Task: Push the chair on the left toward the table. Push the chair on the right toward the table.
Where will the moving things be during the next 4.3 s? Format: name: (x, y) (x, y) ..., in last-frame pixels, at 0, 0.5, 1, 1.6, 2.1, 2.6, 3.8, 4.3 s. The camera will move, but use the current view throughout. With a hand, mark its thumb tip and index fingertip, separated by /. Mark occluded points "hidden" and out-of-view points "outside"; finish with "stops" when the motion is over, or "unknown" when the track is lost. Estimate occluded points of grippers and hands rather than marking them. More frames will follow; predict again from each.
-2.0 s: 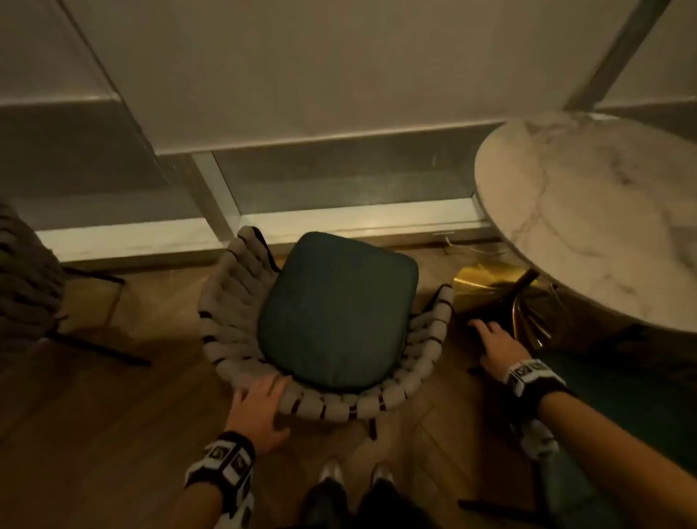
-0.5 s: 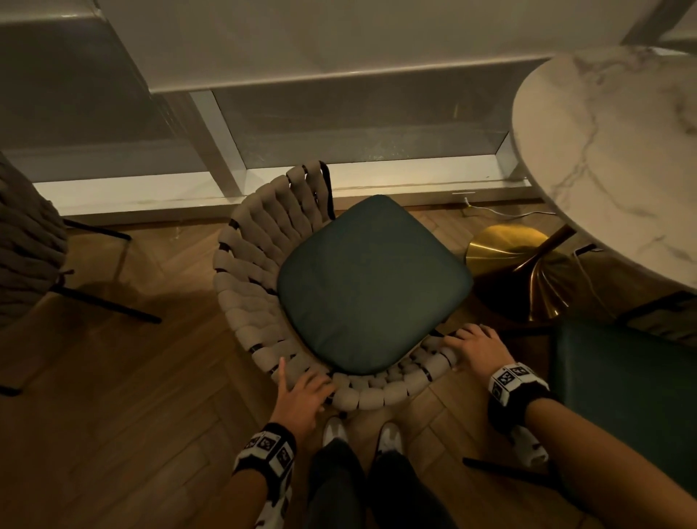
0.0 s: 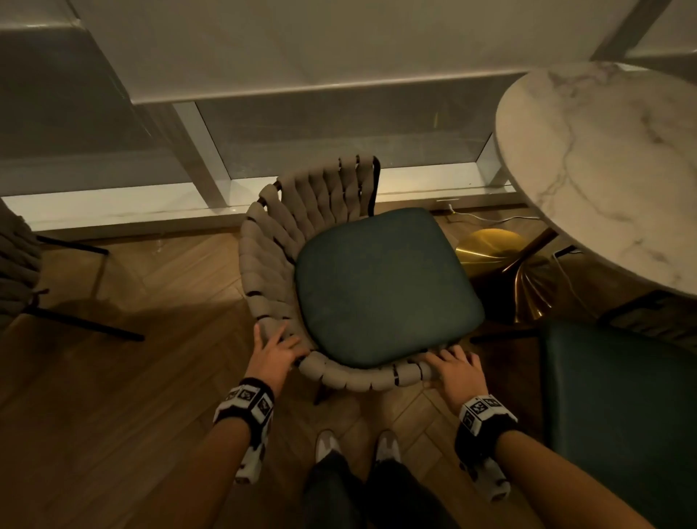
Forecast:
woven chair with green seat: (359, 281) (361, 274) (374, 240) stops
woven chair with green seat: (629, 414) (629, 414) (629, 414) (629, 414) (629, 414) outside outside (672, 471)
left hand: (286, 361)/(310, 344) (299, 382)/(324, 355) (312, 293)/(335, 282) (341, 309)/(359, 281) (515, 374)/(549, 358) outside outside outside
right hand: (424, 381)/(419, 353) (417, 381)/(411, 354) (414, 311)/(409, 295) (437, 329)/(432, 291) outside outside outside outside

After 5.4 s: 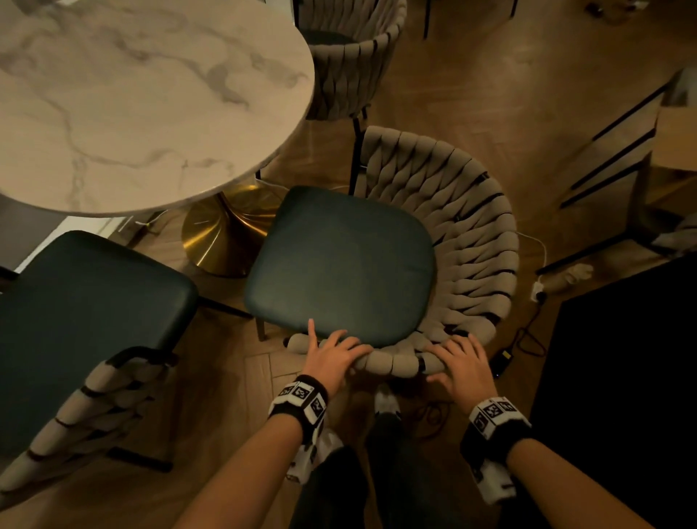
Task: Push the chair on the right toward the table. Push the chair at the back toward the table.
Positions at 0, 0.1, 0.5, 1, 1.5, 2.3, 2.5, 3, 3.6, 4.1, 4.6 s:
woven chair with green seat: (376, 260) (372, 257) (365, 245) (376, 254) (360, 240) (343, 189) stops
woven chair with green seat: (346, 52) (346, 52) (346, 52) (346, 52) (346, 52) (346, 52) (346, 52) (346, 52) (346, 52) (340, 21) (337, 18)
left hand: (346, 362)/(371, 339) (335, 355)/(361, 334) (314, 331)/(339, 315) (331, 343)/(357, 326) (294, 315)/(317, 295) (474, 257)/(485, 241) (523, 228)/(536, 221) (534, 156)/(527, 160) (419, 74)/(410, 82) (348, 51)/(335, 39) (384, 33)/(377, 24)
right hand: (426, 381)/(424, 352) (414, 374)/(413, 348) (390, 354)/(388, 330) (414, 366)/(407, 342) (364, 343)/(368, 318) (519, 276)/(513, 254) (550, 244)/(537, 235) unknown

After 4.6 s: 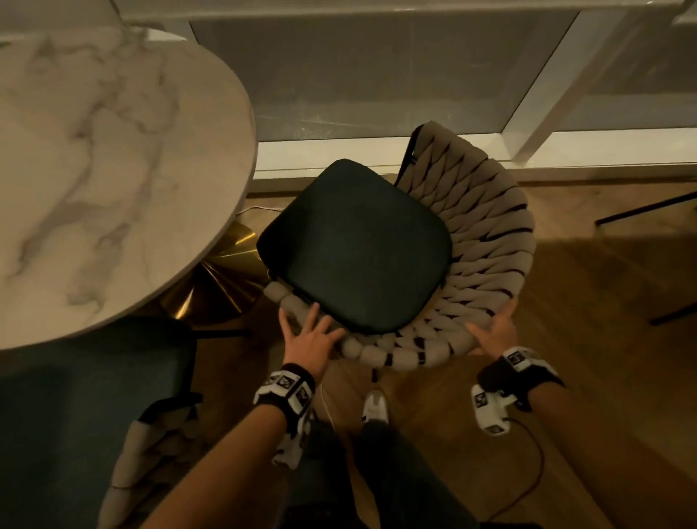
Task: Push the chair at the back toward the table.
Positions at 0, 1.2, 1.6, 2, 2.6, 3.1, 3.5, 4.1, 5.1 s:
woven chair with green seat: (387, 249) (384, 248) (387, 238) (387, 229) (366, 210) (364, 208) (359, 209) (348, 185) (376, 198)
left hand: (329, 347)/(347, 326) (352, 356)/(343, 325) (373, 338)/(363, 310) (361, 323)/(364, 304) (336, 296)/(339, 271) (351, 297)/(359, 275) (339, 304)/(342, 274) (327, 268)/(333, 245) (164, 470)/(146, 439)
right hand: (465, 324)/(512, 295) (448, 358)/(423, 336) (453, 333)/(436, 309) (441, 335)/(426, 313) (404, 296)/(395, 276) (449, 244)/(472, 249) (398, 302)/(406, 259) (391, 267)/(374, 250) (282, 376)/(245, 356)

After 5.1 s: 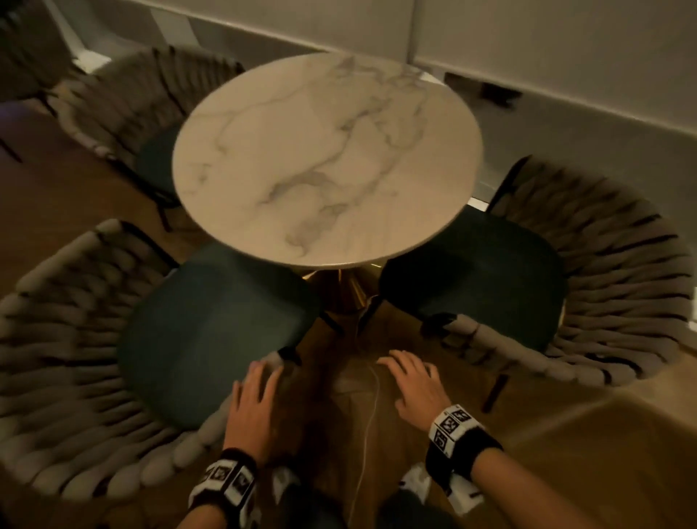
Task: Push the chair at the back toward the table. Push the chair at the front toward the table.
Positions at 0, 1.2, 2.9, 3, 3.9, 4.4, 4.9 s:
woven chair with green seat: (174, 349) (158, 348) (112, 187) stops
left hand: (279, 406)/(277, 372) outside/(98, 481) unknown
right hand: (401, 396)/(380, 357) (279, 376)/(268, 360) unknown

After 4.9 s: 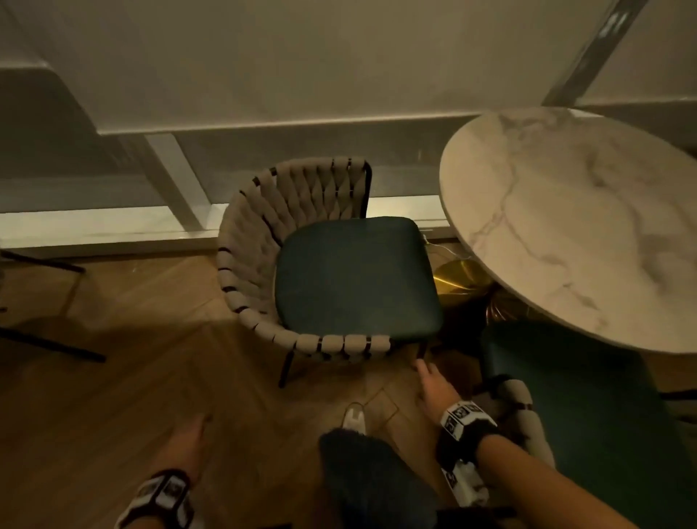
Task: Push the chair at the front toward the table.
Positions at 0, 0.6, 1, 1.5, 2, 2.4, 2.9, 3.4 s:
woven chair with green seat: (332, 267) (327, 245) (336, 224) (341, 218) (338, 223) stops

